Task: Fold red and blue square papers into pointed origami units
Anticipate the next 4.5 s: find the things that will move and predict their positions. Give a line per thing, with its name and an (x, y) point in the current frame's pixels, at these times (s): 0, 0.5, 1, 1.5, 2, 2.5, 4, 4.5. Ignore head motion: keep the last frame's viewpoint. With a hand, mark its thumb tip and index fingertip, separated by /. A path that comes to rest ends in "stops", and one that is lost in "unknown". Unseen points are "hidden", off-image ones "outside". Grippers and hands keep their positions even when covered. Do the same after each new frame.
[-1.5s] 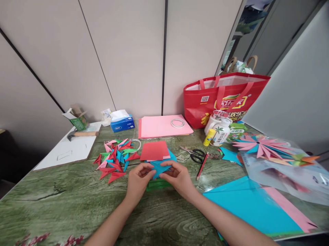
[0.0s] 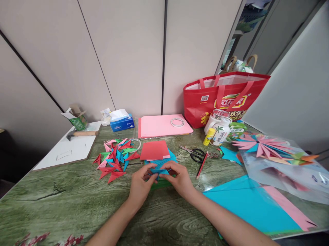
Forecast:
left hand: (157, 173)/(157, 167) (153, 170)/(155, 168) (151, 172)/(155, 169) (158, 176)/(161, 173) (158, 176)/(161, 169) (157, 174)/(161, 172) (156, 172)/(157, 177) (157, 173)/(158, 176)

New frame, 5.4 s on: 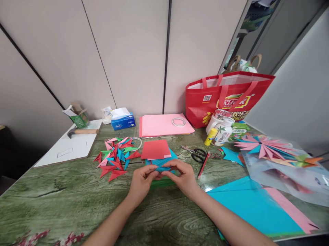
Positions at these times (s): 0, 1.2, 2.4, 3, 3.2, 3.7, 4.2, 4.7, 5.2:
folded blue origami unit: (161, 169) (161, 170) (138, 150) (123, 162) stops
blue square paper: hidden hidden (159, 169) (159, 169) (159, 169) (159, 169) (158, 168) (165, 167) (174, 165)
left hand: (160, 172)/(162, 171) (162, 174)/(159, 172) (141, 156)/(143, 159) (147, 160)/(143, 156) (151, 163)/(147, 159) (157, 173)/(158, 164) (155, 168)/(154, 160) (144, 165)/(147, 169) (166, 182)/(164, 167)
right hand: (164, 172)/(163, 168) (161, 173)/(161, 171) (171, 162)/(167, 160) (163, 170)/(160, 169) (163, 169)/(160, 168) (163, 171)/(160, 168) (164, 169)/(160, 169) (180, 161)/(177, 159) (181, 157)/(180, 163)

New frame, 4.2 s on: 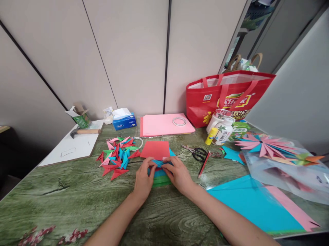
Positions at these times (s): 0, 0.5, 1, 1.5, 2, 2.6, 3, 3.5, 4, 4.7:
blue square paper: (159, 167) (166, 165) (174, 163) (159, 169) (162, 174) (162, 175) (162, 175) (162, 177) stops
left hand: (156, 167)/(155, 159) (145, 164)/(149, 167) (167, 180)/(165, 166) (164, 173)/(162, 165) (163, 170)/(165, 165) (163, 171)/(164, 166) (163, 171)/(164, 168) (164, 172)/(164, 170) (164, 172)/(164, 169) (167, 177)/(165, 170)
right hand: (165, 168)/(161, 168) (181, 159)/(177, 157) (181, 156)/(181, 161) (163, 172)/(166, 155) (164, 169)/(164, 155) (166, 165)/(166, 159) stops

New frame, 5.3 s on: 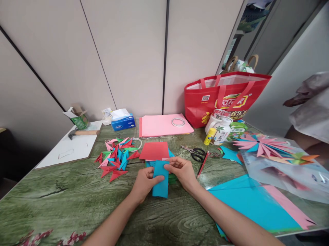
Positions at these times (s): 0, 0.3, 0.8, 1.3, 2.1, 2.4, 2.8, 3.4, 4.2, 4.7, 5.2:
blue square paper: (161, 179) (161, 179) (165, 187) (166, 189) (167, 185) (168, 179) (170, 170) (170, 165) (163, 171) (161, 174) (160, 170)
left hand: (166, 178)/(163, 175) (166, 178)/(164, 176) (169, 184)/(158, 186) (170, 188)/(165, 189) (168, 177)/(168, 186) (167, 174)/(167, 186) (163, 172)/(164, 182) (161, 170)/(165, 175) (160, 169)/(159, 163) (159, 170)/(160, 171) (157, 168)/(158, 163)
right hand: (164, 167)/(166, 161) (165, 166)/(166, 161) (159, 178)/(159, 166) (161, 175)/(161, 175) (161, 171)/(164, 172) (167, 164)/(170, 166) (173, 155)/(173, 156) (171, 165)/(165, 154) (163, 172)/(161, 169) (163, 176)/(162, 171) (165, 168)/(164, 167)

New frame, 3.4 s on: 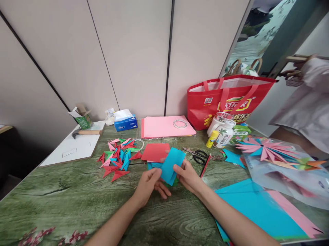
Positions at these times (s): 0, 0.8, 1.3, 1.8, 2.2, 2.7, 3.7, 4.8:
blue square paper: (172, 166) (165, 172) (164, 175) (162, 171) (157, 166) (162, 165) (162, 168) (162, 169)
left hand: (163, 171)/(167, 176) (162, 170)/(161, 164) (161, 171)/(162, 172) (159, 169)/(161, 164) (155, 165)/(154, 162) (155, 163)/(163, 165) (161, 170)/(161, 168) (161, 170)/(162, 168)
right hand: (174, 166)/(167, 155) (165, 173)/(163, 170) (165, 177)/(164, 172) (167, 169)/(167, 168) (170, 164)/(169, 156) (167, 169)/(171, 170) (166, 170)/(168, 161) (166, 170)/(168, 162)

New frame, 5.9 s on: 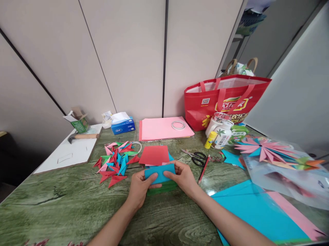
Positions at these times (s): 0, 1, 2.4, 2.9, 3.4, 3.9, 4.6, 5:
right hand: (164, 174)/(165, 167) (166, 169)/(167, 170) (162, 182)/(163, 167) (161, 181)/(164, 175) (164, 175)/(165, 175) (163, 176)/(169, 176) (167, 176)/(164, 167) (169, 173)/(166, 169)

